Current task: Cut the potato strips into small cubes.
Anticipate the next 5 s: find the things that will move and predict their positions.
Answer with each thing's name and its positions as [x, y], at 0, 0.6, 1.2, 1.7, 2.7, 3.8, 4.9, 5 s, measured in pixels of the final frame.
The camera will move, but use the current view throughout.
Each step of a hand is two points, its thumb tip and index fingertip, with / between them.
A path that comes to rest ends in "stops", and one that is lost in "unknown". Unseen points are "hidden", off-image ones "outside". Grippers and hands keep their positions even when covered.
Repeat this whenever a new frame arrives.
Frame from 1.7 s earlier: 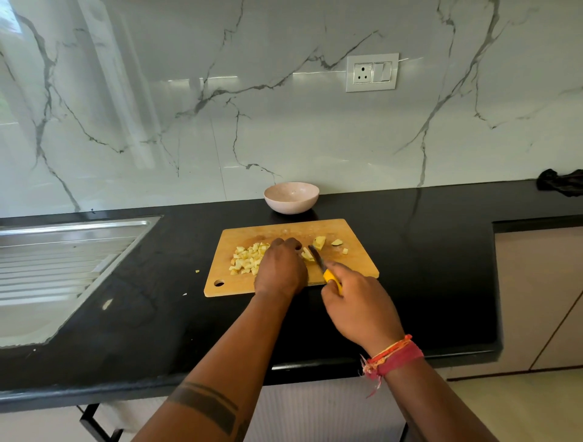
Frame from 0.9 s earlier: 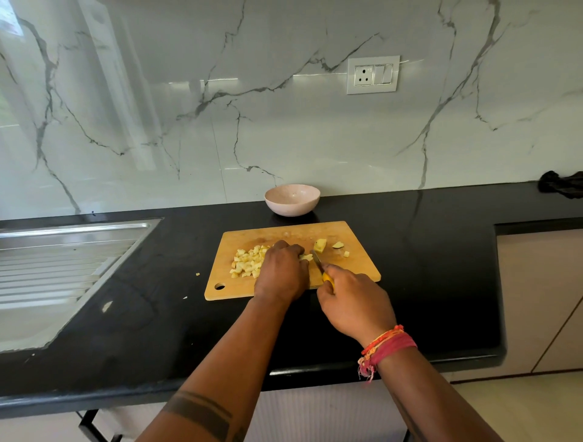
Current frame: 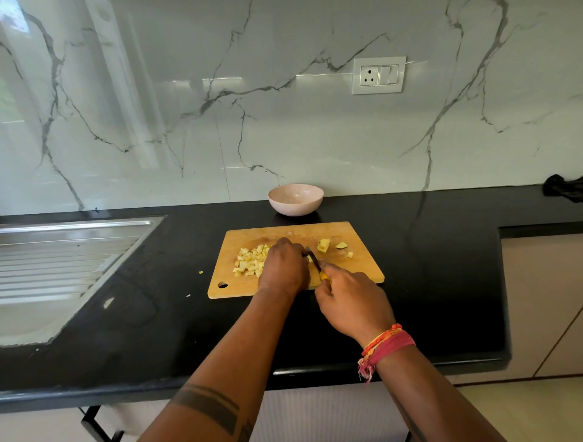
yellow-handled knife: [321, 272] [324, 278] [312, 271] [327, 273] [336, 239] [320, 263] [321, 266] [323, 266]
potato slice: [323, 244] [323, 244] [323, 244] [323, 244] [323, 243] [304, 259] [307, 251] [307, 252]
left hand: [302, 252]/[305, 246] [302, 252]/[303, 247] [295, 252]/[297, 250] [289, 248]/[293, 237] [318, 239]/[314, 233] [301, 254]/[289, 259] [304, 248]/[299, 240] [303, 248]/[301, 240]
right hand: [323, 275]/[317, 253] [330, 290]/[320, 263] [312, 278]/[305, 266] [329, 285]/[325, 257] [336, 243]/[337, 228] [321, 268]/[319, 249] stops

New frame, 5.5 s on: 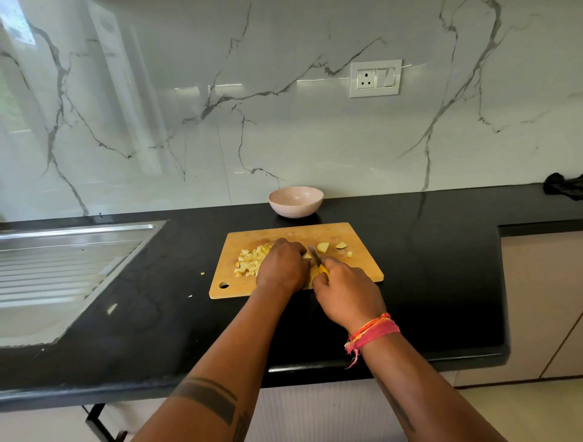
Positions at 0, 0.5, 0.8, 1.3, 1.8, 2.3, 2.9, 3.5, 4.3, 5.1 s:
yellow-handled knife: [321, 265] [315, 268] [314, 268] [322, 279] [336, 266] [329, 273] [322, 276] [318, 275] [313, 277] [319, 276]
left hand: [309, 256]/[304, 249] [302, 257]/[302, 248] [302, 257]/[302, 250] [303, 256]/[301, 248] [316, 254]/[302, 248] [305, 256]/[304, 247] [304, 256]/[307, 255] [298, 256]/[302, 252] [294, 255]/[297, 256] [278, 241]/[287, 235]
right hand: [320, 269]/[317, 249] [317, 271]/[312, 257] [313, 269]/[307, 262] [324, 285]/[316, 267] [340, 270]/[335, 250] [328, 277]/[326, 258] [324, 285]/[318, 277] [318, 281]/[311, 271] [314, 282]/[307, 263] [317, 287]/[317, 272]

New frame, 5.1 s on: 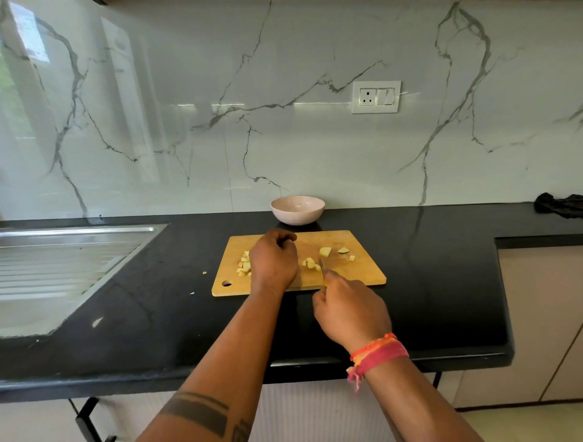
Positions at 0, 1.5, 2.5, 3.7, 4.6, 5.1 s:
yellow-handled knife: [324, 274] [334, 260] [328, 260] [331, 262] [329, 270] [343, 258]
left hand: [283, 241]/[292, 236] [317, 255]/[320, 251] [317, 253]/[320, 250] [312, 251]/[315, 250] [313, 252]/[314, 251] [329, 253]/[322, 243]
right hand: [322, 285]/[322, 272] [334, 261]/[331, 249] [327, 267]/[324, 260] [329, 267]/[326, 251] [331, 275]/[326, 263] [344, 261]/[343, 244]

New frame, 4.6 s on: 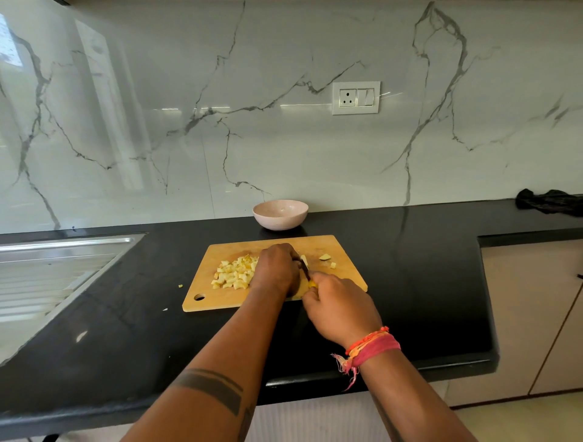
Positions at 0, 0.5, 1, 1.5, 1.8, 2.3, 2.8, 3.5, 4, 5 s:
yellow-handled knife: [309, 279] [324, 266] [317, 277] [314, 278] [317, 272] [306, 275] [313, 275] [306, 280] [301, 277] [314, 279]
left hand: [294, 260]/[296, 258] [311, 260]/[304, 250] [295, 260]/[304, 247] [293, 260]/[299, 252] [295, 260]/[298, 252] [292, 261]/[296, 256] [291, 261]/[291, 248] [291, 259]/[290, 256] [286, 260]/[286, 256] [281, 250]/[281, 250]
right hand: [311, 285]/[306, 272] [324, 269]/[324, 251] [315, 277]/[314, 262] [315, 278]/[313, 263] [316, 276]/[312, 254] [304, 280]/[300, 275] [313, 281]/[308, 257] [306, 289]/[300, 279] [303, 284]/[297, 260] [314, 285]/[313, 271]

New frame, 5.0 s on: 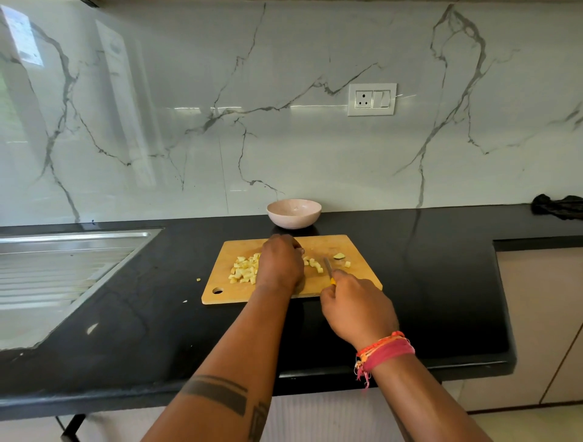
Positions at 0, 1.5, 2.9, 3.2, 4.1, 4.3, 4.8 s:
yellow-handled knife: [331, 276] [348, 256] [324, 275] [325, 276] [331, 272] [335, 270] [333, 275]
small potato slice with dark edge: [339, 256] hidden [315, 264] stops
left hand: [296, 247]/[296, 248] [326, 251]/[322, 252] [312, 261]/[313, 261] [312, 261]/[312, 261] [312, 261]/[311, 259] [314, 257]/[310, 256] [311, 262]/[317, 254]
right hand: [331, 282]/[329, 268] [352, 257]/[349, 246] [324, 283]/[321, 282] [324, 282]/[321, 277] [334, 276]/[329, 260] [339, 272]/[335, 254] [334, 278]/[331, 260]

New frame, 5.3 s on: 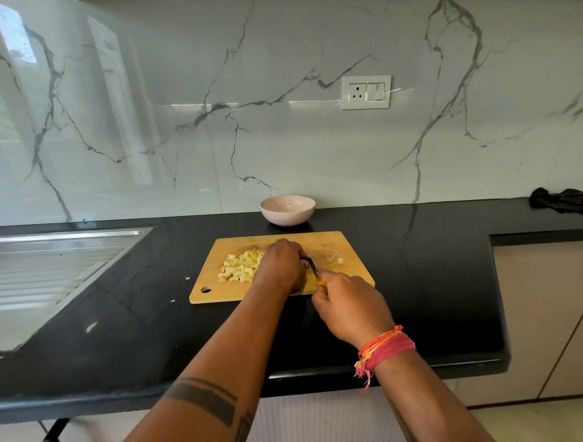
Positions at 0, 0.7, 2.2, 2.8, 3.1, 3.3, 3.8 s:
yellow-handled knife: [317, 277] [322, 274] [285, 270] [324, 276] [305, 266] [325, 249] [384, 254]
small potato cube: [340, 261] [340, 261] [340, 261] [321, 261] hidden hidden hidden
left hand: [304, 259]/[304, 257] [301, 261]/[302, 257] [282, 238]/[289, 235] [303, 243]/[312, 238] [278, 241]/[286, 236] [303, 241]/[310, 237] [375, 248]/[381, 246]
right hand: [318, 283]/[312, 270] [324, 279]/[318, 260] [290, 280]/[290, 277] [317, 282]/[319, 282] [301, 272]/[301, 258] [329, 256]/[331, 245] [390, 263]/[394, 269]

